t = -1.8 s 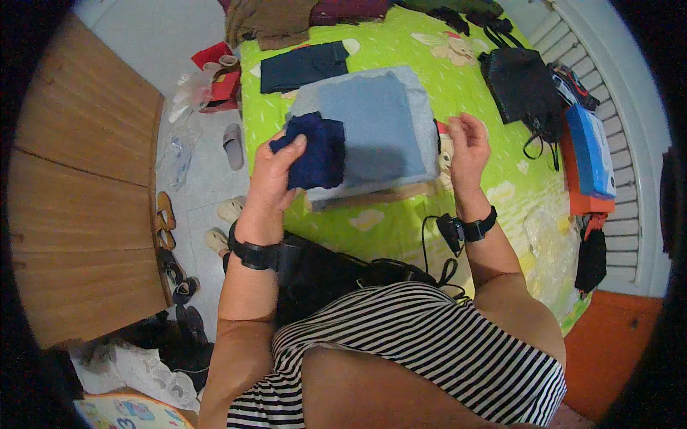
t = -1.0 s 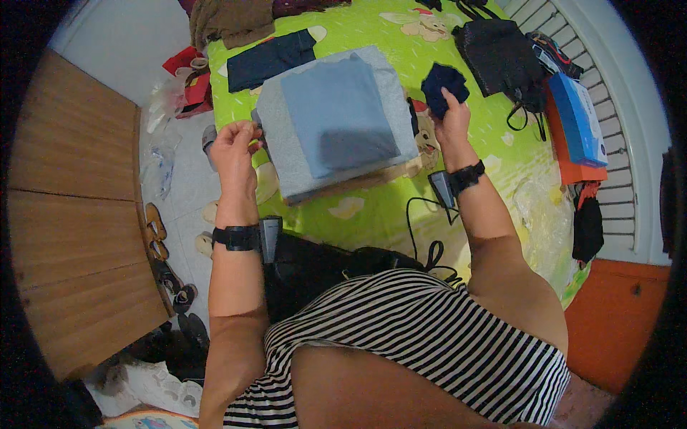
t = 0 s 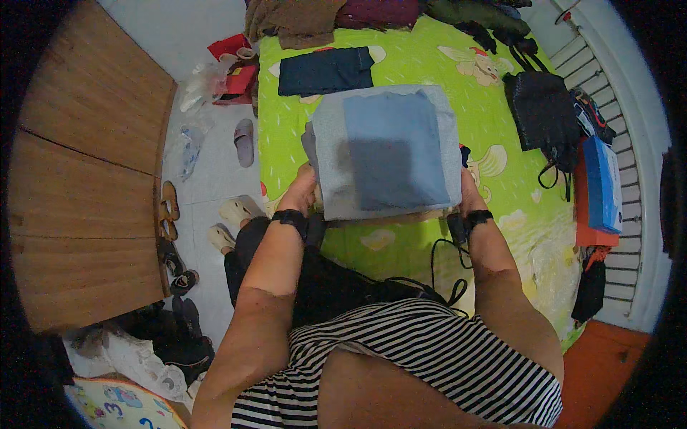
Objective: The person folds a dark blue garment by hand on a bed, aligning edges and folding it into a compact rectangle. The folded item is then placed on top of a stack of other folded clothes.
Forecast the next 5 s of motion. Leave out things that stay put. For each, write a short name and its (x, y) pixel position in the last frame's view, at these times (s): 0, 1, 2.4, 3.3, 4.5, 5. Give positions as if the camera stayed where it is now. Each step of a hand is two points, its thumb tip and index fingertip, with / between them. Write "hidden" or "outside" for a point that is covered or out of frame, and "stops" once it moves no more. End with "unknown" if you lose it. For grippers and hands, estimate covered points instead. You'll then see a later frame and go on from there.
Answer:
small navy blue folded garment: (465, 156) hidden (454, 162) hidden (452, 166) (457, 162)
folded dark teal trousers: (325, 71) (325, 71) (275, 65) (388, 147) (377, 140) (377, 140)
stack of folded blue, grey and tan clothes: (384, 153) (376, 159) (376, 159) (376, 159) (376, 159) (370, 201)
left hand: (327, 160)/(329, 163) (271, 112)/(274, 120) (248, 36)/(249, 29) (356, 135)/(357, 123) (299, 166)/(307, 170) (300, 165)/(314, 169)
right hand: (452, 159)/(439, 161) (445, 178)/(446, 177) (443, 169)/(446, 171) (441, 167)/(445, 168) (454, 156)/(456, 159) (463, 156)/(465, 165)

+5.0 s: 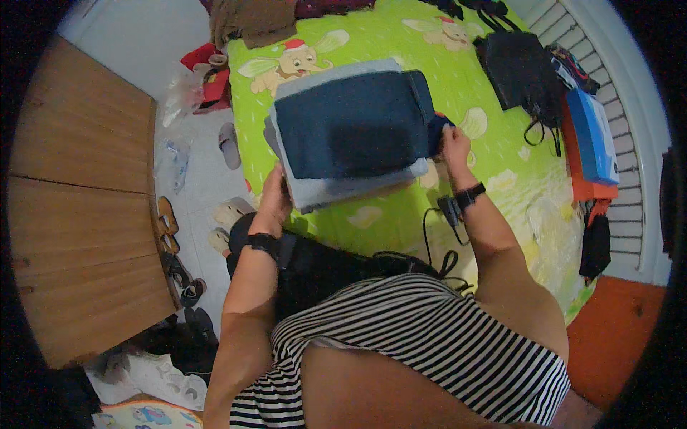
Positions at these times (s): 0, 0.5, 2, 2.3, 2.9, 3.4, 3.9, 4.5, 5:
folded dark teal trousers: (354, 124) (361, 124) (345, 50) (356, 39) (343, 30) (340, 31) (332, 37) (329, 33) (329, 33)
stack of folded blue, grey and tan clothes: (354, 186) (361, 180) (345, 93) (348, 88) (337, 81) stops
left hand: (280, 162)/(295, 163) (290, 156)/(297, 159) (287, 68)/(293, 68) (290, 80)/(293, 79) (286, 36)/(275, 45) (288, 34)/(285, 36) (277, 51)/(273, 57) (211, 66)/(221, 42) unknown
right hand: (443, 126)/(447, 135) (430, 133)/(410, 134) (404, 72)/(399, 77) (404, 81)/(400, 85) (396, 104)/(391, 108) (384, 107)/(381, 108) (381, 106)/(378, 104) (374, 103)/(382, 101) (450, 123)/(456, 117)

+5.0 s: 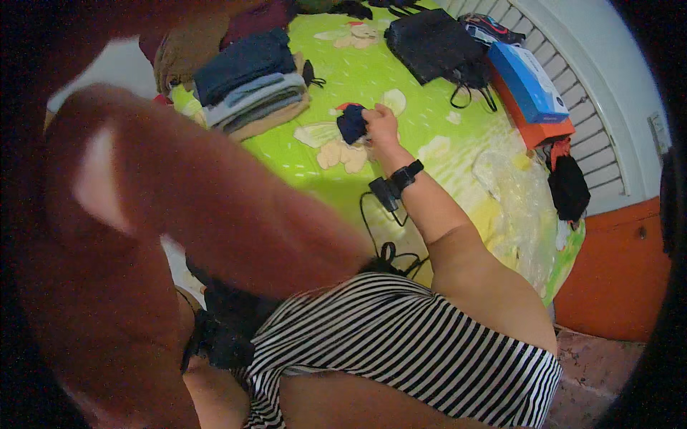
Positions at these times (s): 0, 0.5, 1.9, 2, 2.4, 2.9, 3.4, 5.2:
folded dark teal trousers: (244, 64) (244, 64) (244, 64) (244, 64) (241, 70) (250, 66) (249, 101) (299, 91)
stack of folded blue, grey and tan clothes: (255, 103) (255, 103) (255, 103) (255, 103) (249, 113) (256, 111) (261, 152) (315, 163)
right hand: (363, 113)/(372, 108) (450, 145)/(453, 154) (325, 73)/(324, 81) (321, 72)/(317, 81) (309, 68)/(297, 77) (314, 79)/(308, 88) (323, 103)/(315, 110) (372, 95)/(350, 96)

